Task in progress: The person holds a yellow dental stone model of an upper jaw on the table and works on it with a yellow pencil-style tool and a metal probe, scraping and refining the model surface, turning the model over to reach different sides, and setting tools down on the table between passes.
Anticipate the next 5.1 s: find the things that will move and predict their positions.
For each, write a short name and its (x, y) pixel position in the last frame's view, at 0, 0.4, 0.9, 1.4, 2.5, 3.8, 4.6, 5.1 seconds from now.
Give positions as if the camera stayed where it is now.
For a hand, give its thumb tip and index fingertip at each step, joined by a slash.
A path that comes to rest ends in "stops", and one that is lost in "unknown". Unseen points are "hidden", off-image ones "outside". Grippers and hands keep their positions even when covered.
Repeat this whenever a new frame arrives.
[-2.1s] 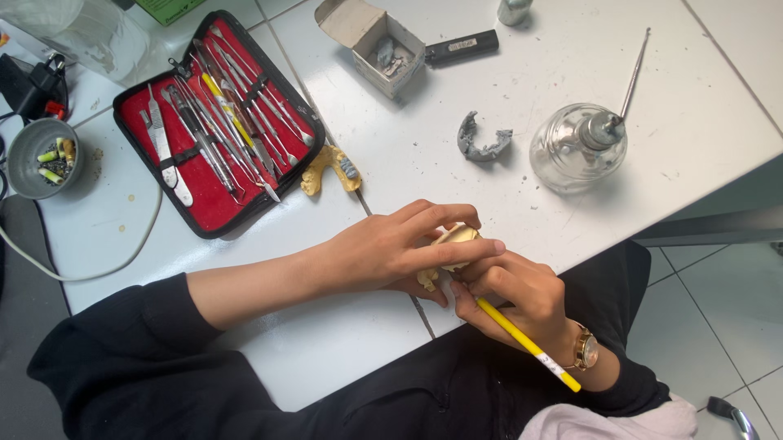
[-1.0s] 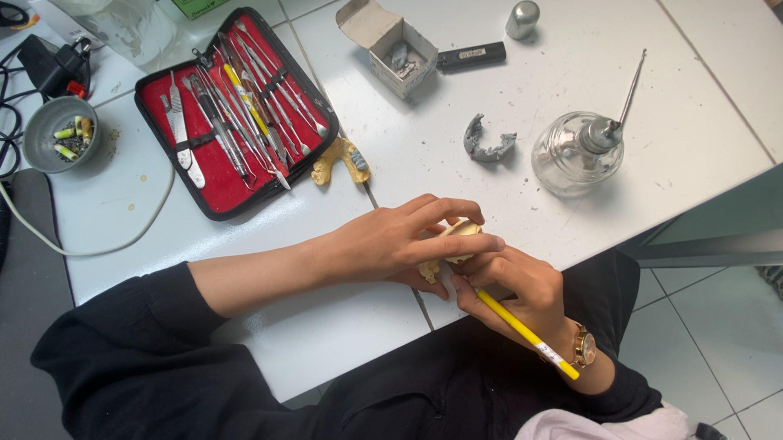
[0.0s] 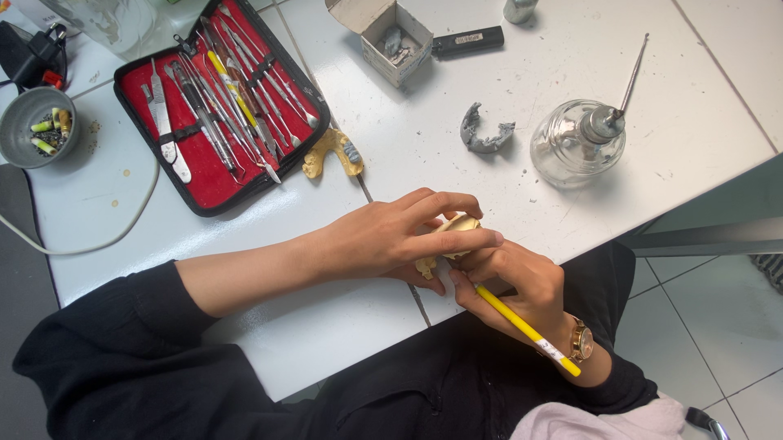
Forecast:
yellow dental stone model of an upper jaw: (448, 243) (450, 246) (475, 271) (480, 279) (509, 301) (509, 312) (512, 302) (501, 315)
yellow pencil-style craft knife: (517, 321) (521, 325) (539, 346) (540, 358) (585, 374) (586, 388) (586, 383) (626, 437)
left hand: (432, 295)/(494, 245) (437, 297)/(497, 250) (456, 317)/(528, 282) (462, 326)/(534, 294) (495, 345)/(556, 305) (498, 355)/(552, 319) (498, 344)/(552, 306) (495, 354)/(542, 306)
right hand: (451, 277)/(470, 276) (462, 276)/(481, 277) (480, 297)/(499, 296) (488, 307)/(504, 307) (522, 324)/(541, 328) (521, 337)/(536, 341) (525, 329)/(543, 337) (559, 386)/(595, 393)

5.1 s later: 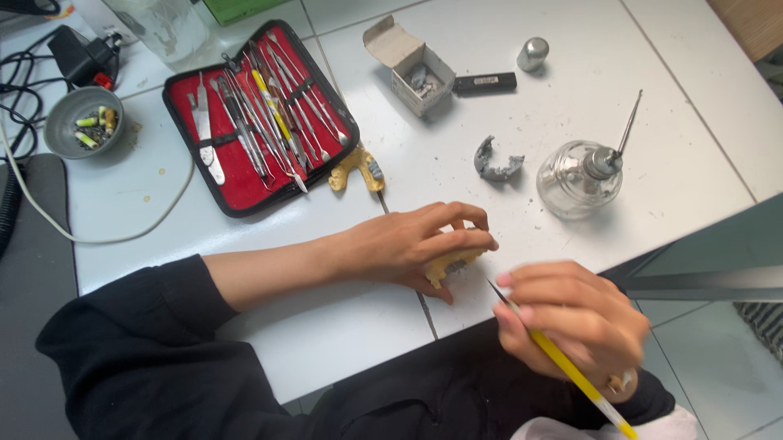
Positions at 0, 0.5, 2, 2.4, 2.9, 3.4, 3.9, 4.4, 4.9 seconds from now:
yellow dental stone model of an upper jaw: (454, 259) (448, 269) (470, 270) (476, 247) (477, 237) stops
yellow pencil-style craft knife: (562, 361) (545, 335) (562, 337) (540, 330) (535, 317) (536, 313) (544, 313) (543, 308) (554, 304)
left hand: (446, 305)/(494, 245) (441, 314)/(487, 260) (460, 317)/(514, 267) (460, 301)/(524, 250) (457, 292)/(526, 243) (461, 287)/(521, 238) (459, 284)/(516, 234) stops
right hand: (500, 314)/(533, 313) (491, 293)/(509, 299) (511, 303)/(525, 300) (490, 280)/(512, 285) (484, 269)/(504, 270) (486, 268)/(505, 266) (491, 264)/(510, 266) (488, 261)/(508, 262) (494, 258)/(512, 264)

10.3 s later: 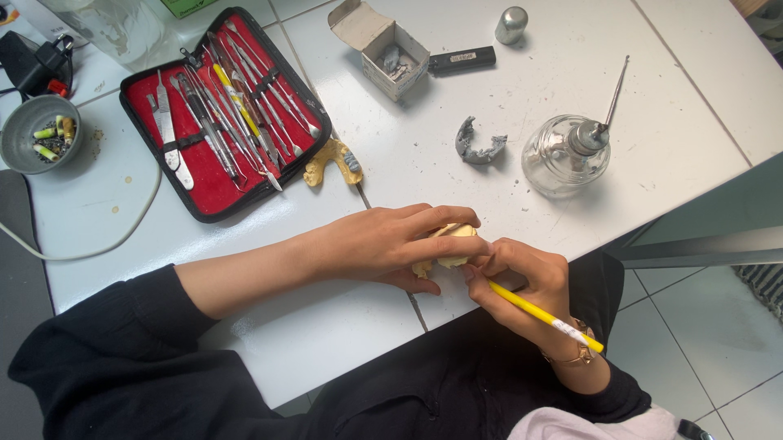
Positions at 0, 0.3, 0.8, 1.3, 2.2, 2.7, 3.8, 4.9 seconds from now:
yellow dental stone model of an upper jaw: (447, 249) (446, 247) (442, 243) (425, 214) (412, 185) (425, 214) (422, 169) (418, 176)
yellow pencil-style craft knife: (533, 310) (533, 306) (547, 300) (490, 319) (450, 201) stops
long thin metal probe: (612, 109) (612, 109) (612, 109) (612, 109) (612, 109) (616, 96) (549, 234) (523, 247)
left hand: (434, 296)/(483, 250) (434, 296)/(483, 247) (437, 293)/(470, 218) (423, 277)/(451, 182) (424, 237)/(399, 149) (434, 277)/(431, 184) (433, 214)/(436, 137) (430, 225)/(430, 142)
right hand: (469, 272)/(482, 276) (473, 270)/(479, 270) (498, 267)/(514, 259) (438, 299)/(446, 264) (497, 198)/(494, 180) (602, 101)/(601, 88) (498, 204)/(542, 186) (481, 205)/(513, 203)

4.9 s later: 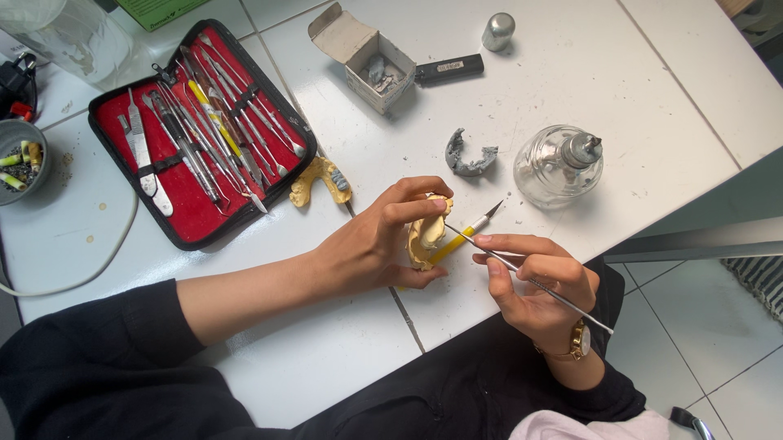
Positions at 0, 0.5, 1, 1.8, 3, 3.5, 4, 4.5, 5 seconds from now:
long thin metal probe: (529, 277) (528, 284) (530, 284) (527, 291) (533, 279) (505, 298) (510, 302) stops
left hand: (440, 277)/(441, 205) (443, 282)/(437, 214) (445, 283)/(431, 214) (445, 286)/(435, 215) (431, 257)/(458, 193) (412, 254)/(450, 215) (416, 267)/(460, 233) stops
right hand: (493, 258)/(527, 258) (493, 263)/(526, 263) (495, 265)/(530, 265) (491, 270)/(527, 276) (513, 263)/(542, 271) (466, 270)/(482, 276) (464, 266)/(485, 273) (460, 265)/(480, 276) (467, 273)/(483, 284)

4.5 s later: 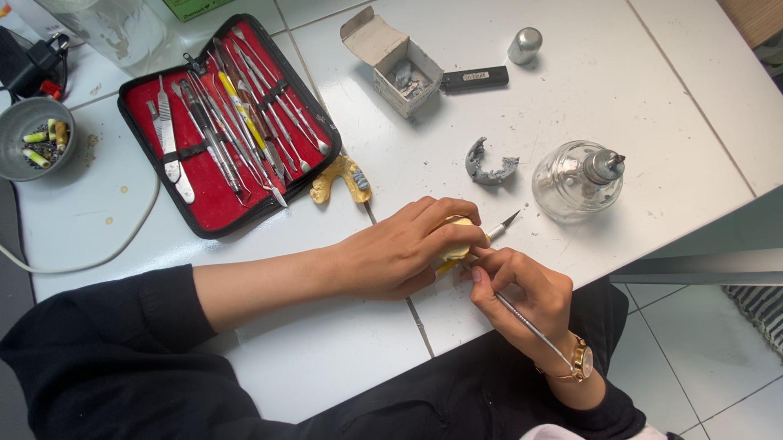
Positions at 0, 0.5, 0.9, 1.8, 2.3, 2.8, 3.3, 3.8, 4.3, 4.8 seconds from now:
yellow dental stone model of an upper jaw: (455, 238) (455, 240) (447, 241) (386, 235) (414, 293) (413, 295) (411, 297) (406, 292) (416, 318) (414, 313)
long thin metal probe: (516, 313) (515, 316) (514, 329) (586, 217) (586, 217) (586, 217) (586, 217) (586, 217) (586, 217) (626, 196)
left hand: (433, 273)/(481, 241) (430, 274)/(481, 241) (435, 269)/(474, 232) (417, 257)/(413, 198) (443, 304)/(443, 236) (462, 306)/(461, 223) (440, 328)/(436, 254) (433, 325)/(433, 249) (453, 323)/(453, 262) (457, 300)/(458, 249)
right hand: (474, 272)/(494, 284) (480, 280)/(496, 293) (504, 318)/(539, 317) (710, 283)/(716, 261) (660, 394)/(740, 399) (660, 426)/(738, 422) (679, 385)/(720, 377) (611, 342)/(624, 324) (643, 298)/(647, 268) (700, 265)/(697, 237)

